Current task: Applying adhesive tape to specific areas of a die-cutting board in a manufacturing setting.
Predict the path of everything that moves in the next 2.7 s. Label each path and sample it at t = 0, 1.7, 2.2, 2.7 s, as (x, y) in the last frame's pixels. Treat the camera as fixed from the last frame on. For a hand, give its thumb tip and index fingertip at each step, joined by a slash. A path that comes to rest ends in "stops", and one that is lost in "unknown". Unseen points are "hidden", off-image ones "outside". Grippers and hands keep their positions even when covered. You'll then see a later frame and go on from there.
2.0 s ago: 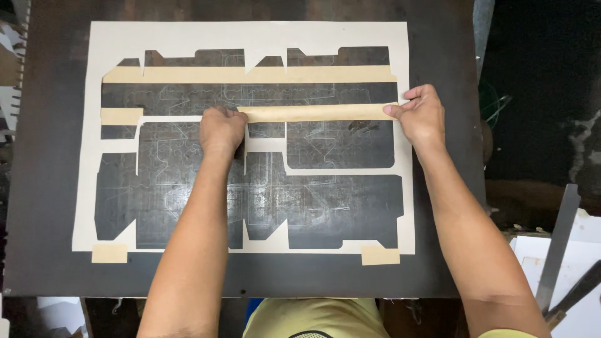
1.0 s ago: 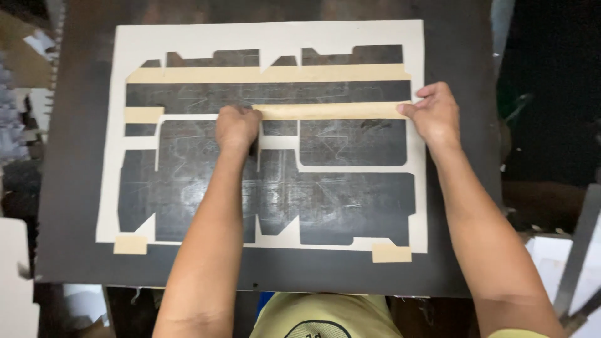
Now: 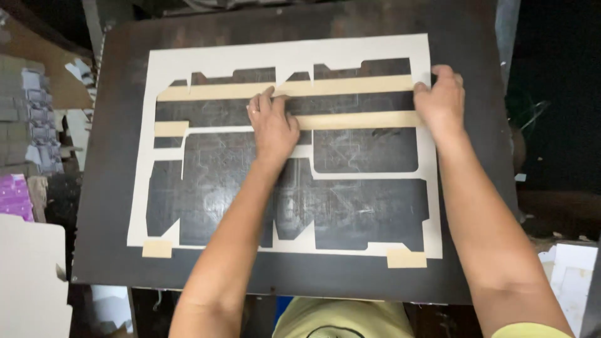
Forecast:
white die-cut cardboard frame: (299, 150) (241, 140) (82, 203) (210, 242)
right hand: (420, 83)/(426, 62) (281, 135)/(293, 130) (272, 160)/(275, 155) (457, 135)/(460, 107)

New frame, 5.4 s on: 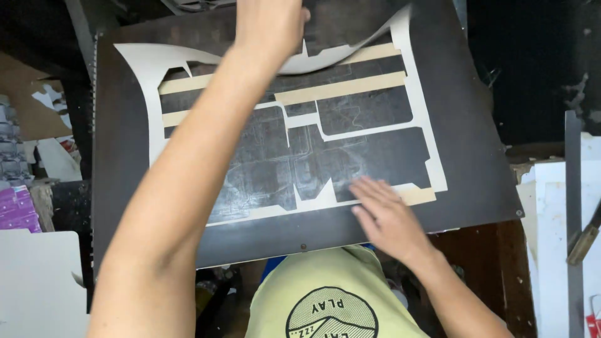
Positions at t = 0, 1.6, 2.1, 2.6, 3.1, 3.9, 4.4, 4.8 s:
white die-cut cardboard frame: (297, 120) (265, 128) stops
brown paper tape roll: hidden outside outside outside outside outside (497, 205) (491, 194)
right hand: (356, 209)/(352, 186) (537, 281)/(558, 274) outside outside (520, 236)/(520, 195) outside (475, 227)/(468, 198) (455, 231)/(464, 191)

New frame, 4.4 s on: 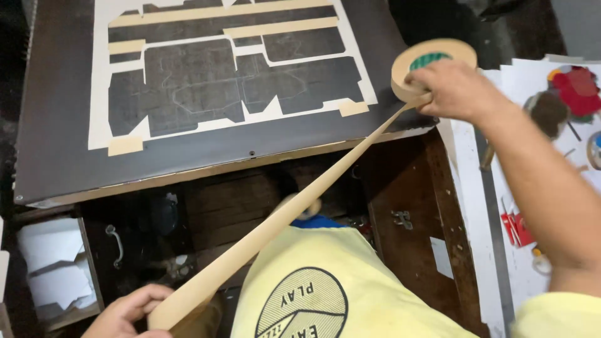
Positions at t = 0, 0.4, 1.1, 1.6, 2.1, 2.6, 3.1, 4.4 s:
brown paper tape roll: (432, 68) (431, 82) (383, 106) stops
long brown tape strip: hidden hidden (246, 130) (255, 98) (261, 104) (227, 117) (223, 123) (251, 104)
left hand: (166, 334)/(178, 296) (143, 327)/(145, 319) (160, 193)/(160, 202) (121, 140)/(121, 138) (124, 143)/(109, 142) (99, 153)/(83, 154) (97, 151)/(80, 150) (180, 60)/(178, 52)
right hand: (422, 109)/(412, 81) (408, 131)/(412, 93) unknown

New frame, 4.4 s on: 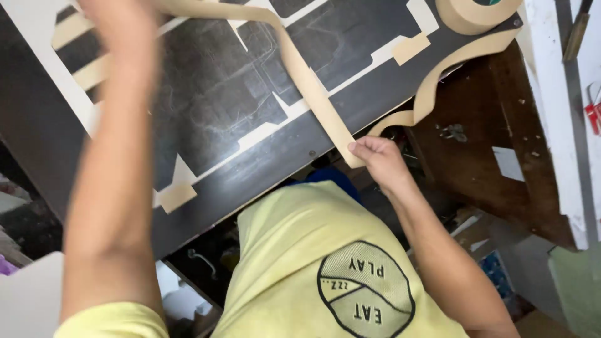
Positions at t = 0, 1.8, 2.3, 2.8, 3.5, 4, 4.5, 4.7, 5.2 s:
long brown tape strip: (286, 47) (269, 47) (4, 303) (64, 300) (152, 230) (144, 239) (131, 238) (134, 241) (127, 248)
medium brown tape strip: hidden hidden hidden hidden (139, 130) (175, 104) (184, 88) (187, 97) (172, 96)
left hand: (175, 13)/(167, 1) (326, 165)/(337, 148) outside outside (107, 145)/(101, 150) (111, 154)/(103, 159) (102, 152)/(94, 159) (102, 155)/(94, 162) (90, 164)/(82, 169)
right hand: (350, 149)/(347, 154) (432, 154)/(442, 145) unknown

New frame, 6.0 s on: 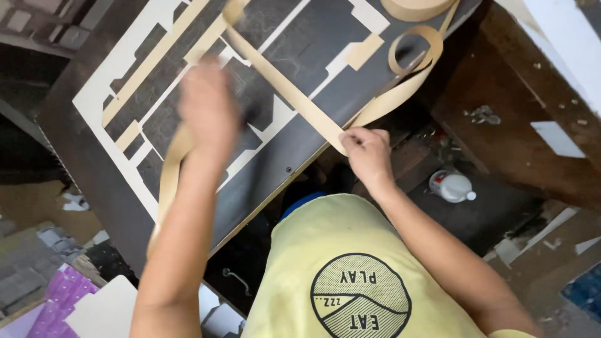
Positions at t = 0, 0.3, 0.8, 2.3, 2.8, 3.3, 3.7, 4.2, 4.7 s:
brown paper tape roll: (415, 7) (415, 7) (415, 7) outside outside outside outside stops
long brown tape strip: (171, 174) (196, 147) (209, 131) (305, 62) (387, 28) outside outside outside outside
medium brown tape strip: (282, 86) (290, 77) (288, 82) outside outside outside outside outside outside
left hand: (219, 90)/(216, 66) (316, 148)/(338, 121) (327, 162)/(340, 136) outside unknown
right hand: (343, 137)/(344, 137) (347, 134)/(346, 137) (351, 153)/(354, 147) outside outside outside outside outside outside

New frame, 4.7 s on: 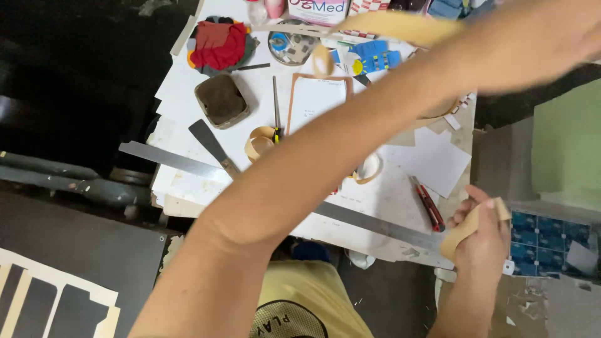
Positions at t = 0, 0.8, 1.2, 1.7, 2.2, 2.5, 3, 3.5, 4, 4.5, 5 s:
long brown tape strip: (390, 25) (367, 64) stops
medium brown tape strip: (470, 225) (345, 189) (251, 191) (230, 161) (220, 50) (196, 32) (200, 32) (202, 26) (202, 24) (202, 16) (214, 29)
left hand: (592, 57)/outside (313, 191)/(328, 202) (205, 177)/(207, 172) (177, 142)/(173, 142) (170, 20)/(173, 26) (201, 41)/(166, 16) (248, 100)/(226, 53) (242, 99)/(225, 50) stops
right hand: (491, 200)/(471, 192) (336, 203)/(327, 203) (302, 197)/(295, 180) (296, 180)/(295, 168) (268, 86)/(261, 83) (240, 71)/(235, 71) (250, 88)/(229, 64) (242, 84)/(224, 65) (242, 86)/(223, 66) (242, 87)/(224, 66) (251, 84)/(230, 67)

